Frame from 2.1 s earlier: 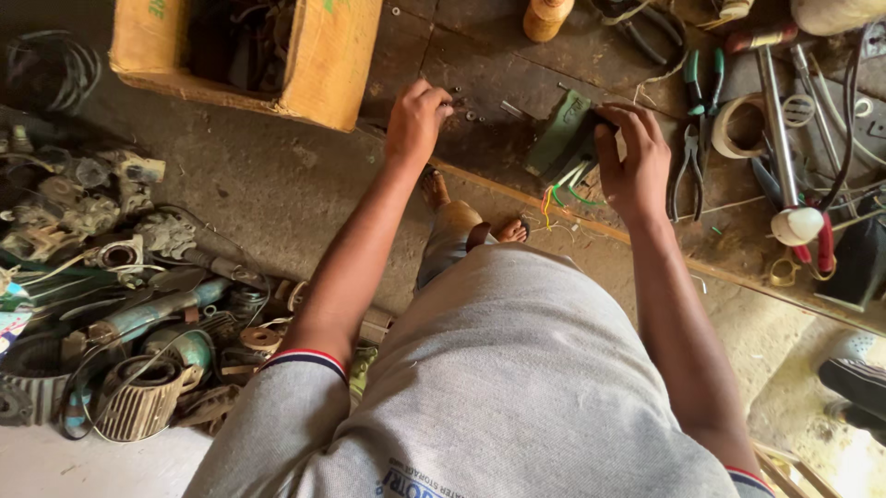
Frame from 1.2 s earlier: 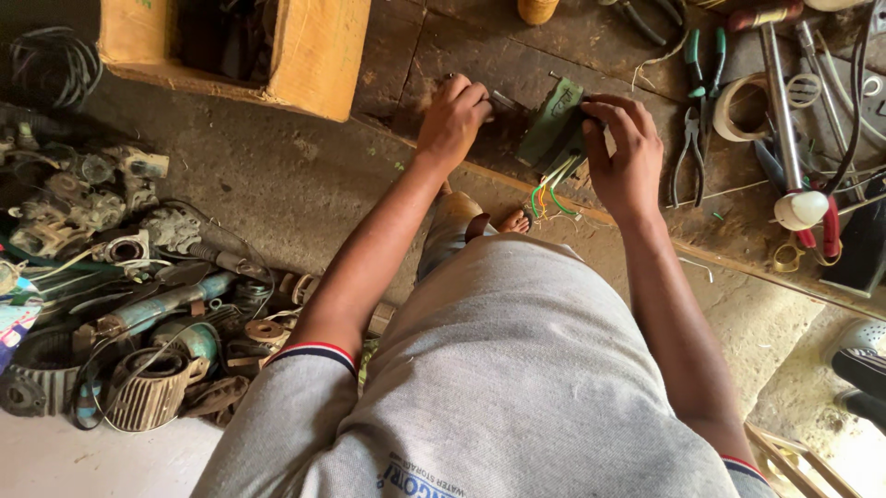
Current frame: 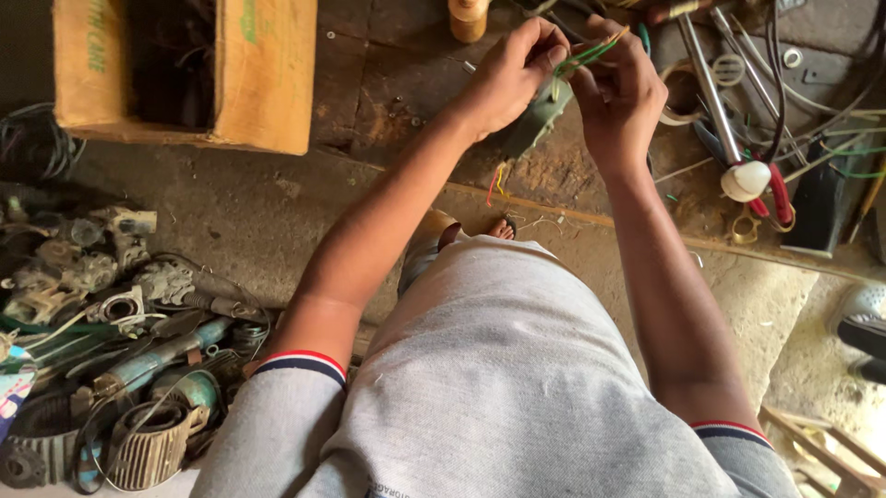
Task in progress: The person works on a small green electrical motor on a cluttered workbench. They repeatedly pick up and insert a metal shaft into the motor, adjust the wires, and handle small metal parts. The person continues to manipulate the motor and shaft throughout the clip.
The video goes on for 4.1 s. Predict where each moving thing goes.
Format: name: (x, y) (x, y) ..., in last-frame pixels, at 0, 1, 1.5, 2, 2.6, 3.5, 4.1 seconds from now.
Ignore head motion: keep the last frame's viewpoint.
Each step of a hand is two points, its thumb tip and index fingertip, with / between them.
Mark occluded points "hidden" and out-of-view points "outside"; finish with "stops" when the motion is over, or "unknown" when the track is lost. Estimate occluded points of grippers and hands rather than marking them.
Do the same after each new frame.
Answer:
small green electric motor with wires: (536, 116) (553, 88) (533, 117) (539, 119) (538, 121) (525, 131) (534, 129)
left hand: (565, 51)/(563, 50) (535, 36)/(540, 41) (515, 63)/(523, 54) (521, 79)/(533, 68) (531, 70)/(536, 65) (520, 64)/(533, 88) (528, 86)/(531, 67)
right hand: (577, 66)/(581, 50) (596, 105)/(594, 106) (585, 106)/(583, 105) (581, 106)/(579, 103) (573, 114)/(574, 107) (539, 90)/(537, 74) (604, 81)/(608, 73)

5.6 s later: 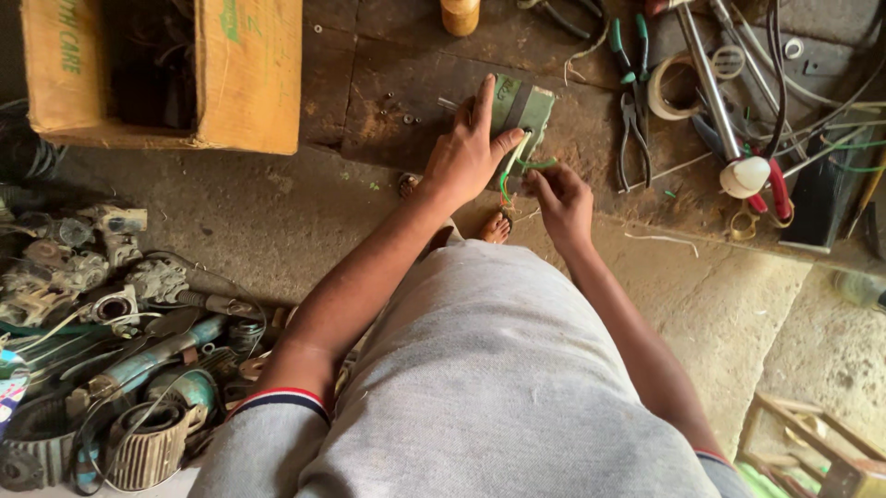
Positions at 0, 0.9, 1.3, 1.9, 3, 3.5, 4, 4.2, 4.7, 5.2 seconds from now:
small green electric motor with wires: (516, 122) (500, 119) (498, 115) (524, 123) (550, 74) (548, 78) (552, 84) (554, 72) (538, 82) (537, 84)
left hand: (521, 135)/(483, 73) (389, 72)/(389, 68) (379, 74)/(380, 70) (552, 71)/(537, 56) (560, 118)/(541, 32) (554, 122)/(535, 36) (555, 126)/(535, 40) (555, 120)/(536, 37) (552, 131)/(537, 50) (547, 133)/(533, 53)
right hand: (533, 175)/(531, 175) (545, 120)/(540, 103) (531, 110)/(525, 97) (572, 89)/(577, 85) (549, 137)/(552, 128) (551, 138)/(555, 136) (551, 140)/(559, 135) (553, 143)/(557, 128) (574, 126)/(559, 151) (551, 158)/(547, 143)

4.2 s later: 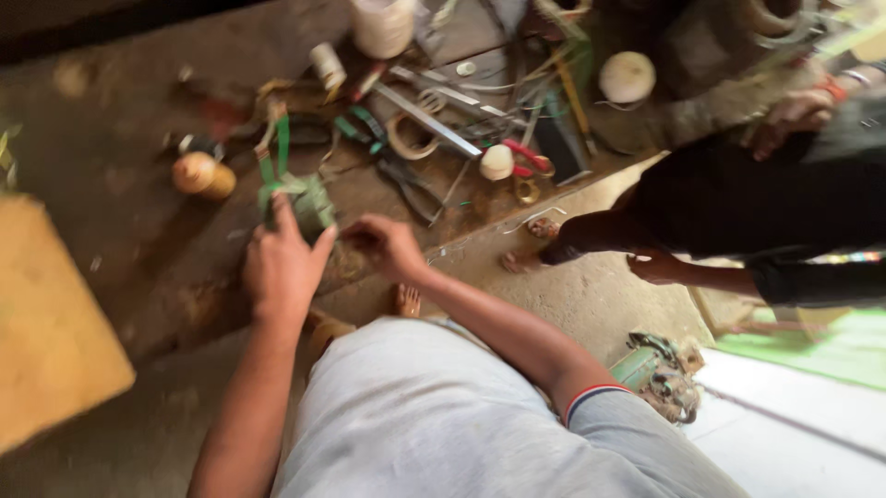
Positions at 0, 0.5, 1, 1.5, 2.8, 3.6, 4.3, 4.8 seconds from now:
small green electric motor with wires: (299, 206) (296, 217) (300, 217) (296, 221) (282, 224) (271, 222) (280, 224) (279, 227)
left hand: (334, 231)/(274, 189) (343, 236)/(285, 194) (343, 239)/(286, 196) (340, 240)/(283, 197) (326, 240)/(272, 195) (205, 311)/(194, 321) (214, 314)/(197, 325) (213, 315)/(197, 327)
right hand: (354, 242)/(348, 231) (365, 218)/(372, 240) (364, 251)/(352, 244) (365, 260)/(351, 256) (355, 241)/(343, 214) (317, 248)/(296, 209) stops

